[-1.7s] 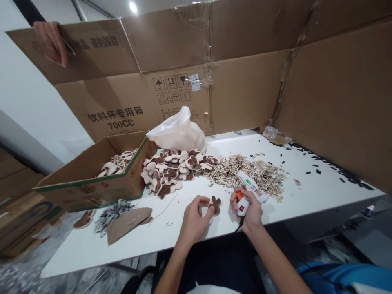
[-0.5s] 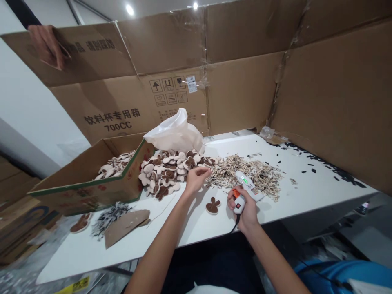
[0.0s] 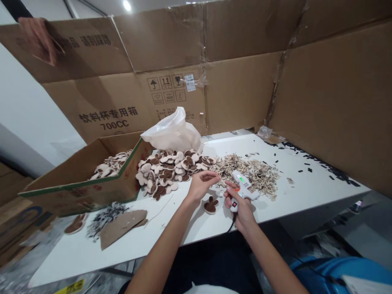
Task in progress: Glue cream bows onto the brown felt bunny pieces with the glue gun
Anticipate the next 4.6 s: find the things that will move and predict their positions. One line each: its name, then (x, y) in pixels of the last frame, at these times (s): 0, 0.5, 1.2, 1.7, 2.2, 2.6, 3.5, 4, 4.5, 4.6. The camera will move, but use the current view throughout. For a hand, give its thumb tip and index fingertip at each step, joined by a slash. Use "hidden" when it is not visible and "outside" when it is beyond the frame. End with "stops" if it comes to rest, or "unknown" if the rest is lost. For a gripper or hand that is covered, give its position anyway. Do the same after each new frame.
small cream bow: (220, 177) (225, 184) (212, 183) (208, 188) (209, 197) (208, 201) (211, 201) stops
left hand: (223, 179)/(220, 177) (227, 182)/(224, 183) (213, 181)/(212, 181) (211, 188)/(207, 188) (213, 195)/(211, 195) (205, 200)/(208, 199) (208, 200)/(211, 203) (211, 199)/(212, 202) (210, 199)/(213, 200) (209, 199)/(213, 199)
right hand: (227, 187)/(227, 184) (227, 188)/(227, 196) (228, 187)/(228, 189) stops

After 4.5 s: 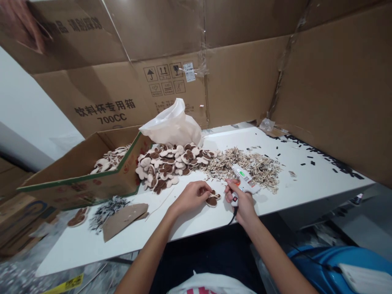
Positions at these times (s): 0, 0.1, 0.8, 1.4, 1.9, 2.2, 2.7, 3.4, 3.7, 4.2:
left hand: (210, 192)/(213, 194) (209, 193)/(213, 193) (214, 203)/(217, 199) (215, 205)/(217, 198) (217, 208)/(216, 201) (220, 210)/(216, 203) (219, 198)/(214, 189) (221, 187)/(223, 186) (193, 183)/(189, 187) (111, 193)/(110, 194)
right hand: (228, 181)/(228, 184) (228, 181)/(228, 184) (228, 181)/(228, 183) (229, 180)/(228, 182) (228, 181)/(228, 183) (228, 180)/(227, 182) (226, 182)/(225, 183) (225, 184)/(222, 191) (226, 184)/(219, 185) (227, 184)/(221, 186)

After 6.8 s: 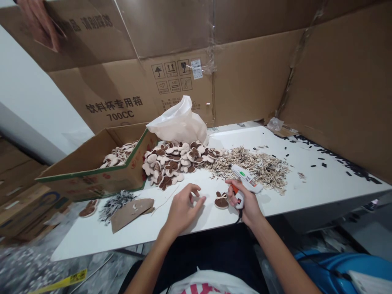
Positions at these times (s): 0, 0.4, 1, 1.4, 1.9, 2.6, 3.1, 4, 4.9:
white glue gun with orange trigger: (244, 181) (245, 181) (239, 182) (240, 182) (237, 184) (237, 184) (238, 183) (236, 185) (235, 185)
brown felt bunny piece: (221, 201) (220, 197) (214, 186) (218, 187) (217, 192) (217, 190) (217, 189) (217, 193) (217, 195)
small cream bow: (222, 198) (221, 195) (214, 183) (217, 185) (215, 191) (216, 188) (216, 188) (217, 191) (218, 193)
left hand: (203, 198)/(201, 193) (225, 207)/(222, 192) (220, 192)/(208, 180) (222, 194)/(212, 181) (214, 182)/(214, 185) (156, 181)/(155, 183) (170, 188)/(169, 188) (213, 193)/(216, 194) (214, 193)/(218, 195)
right hand: (233, 181)/(227, 183) (233, 181)/(228, 182) (225, 186)/(223, 187) (224, 187)/(225, 191) (221, 190)/(222, 191) (222, 189)/(222, 190) (223, 188)/(223, 190) (221, 190)/(222, 193) (221, 191)/(221, 195)

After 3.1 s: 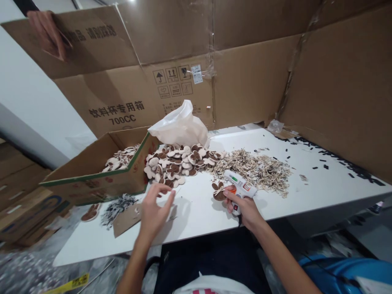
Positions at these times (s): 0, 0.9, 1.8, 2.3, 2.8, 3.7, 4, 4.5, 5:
left hand: (172, 191)/(171, 191) (215, 196)/(218, 197) (216, 196)/(220, 197) (214, 196)/(217, 199) (214, 196)/(217, 198) (217, 201)/(223, 194) (216, 198)/(222, 188) (202, 193)/(202, 208) (214, 191)/(220, 187)

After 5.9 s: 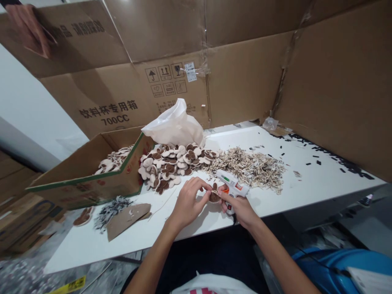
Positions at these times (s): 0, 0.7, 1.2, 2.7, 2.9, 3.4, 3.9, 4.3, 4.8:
left hand: (210, 191)/(212, 194) (210, 190)/(212, 193) (210, 192)/(212, 195) (208, 192)/(209, 185) (210, 187)/(210, 187) (216, 190)/(215, 199) (216, 189)/(216, 196) (211, 192)/(209, 192) (213, 194)/(216, 195)

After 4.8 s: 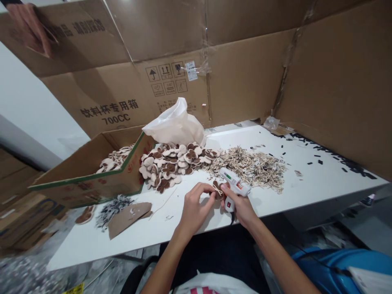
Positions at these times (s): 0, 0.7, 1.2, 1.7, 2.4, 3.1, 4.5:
left hand: (213, 193)/(217, 194) (214, 194)/(215, 198) (210, 195)/(213, 198) (167, 179)/(170, 190) (217, 194)/(217, 195) (215, 194)/(213, 196) (216, 195)/(215, 198)

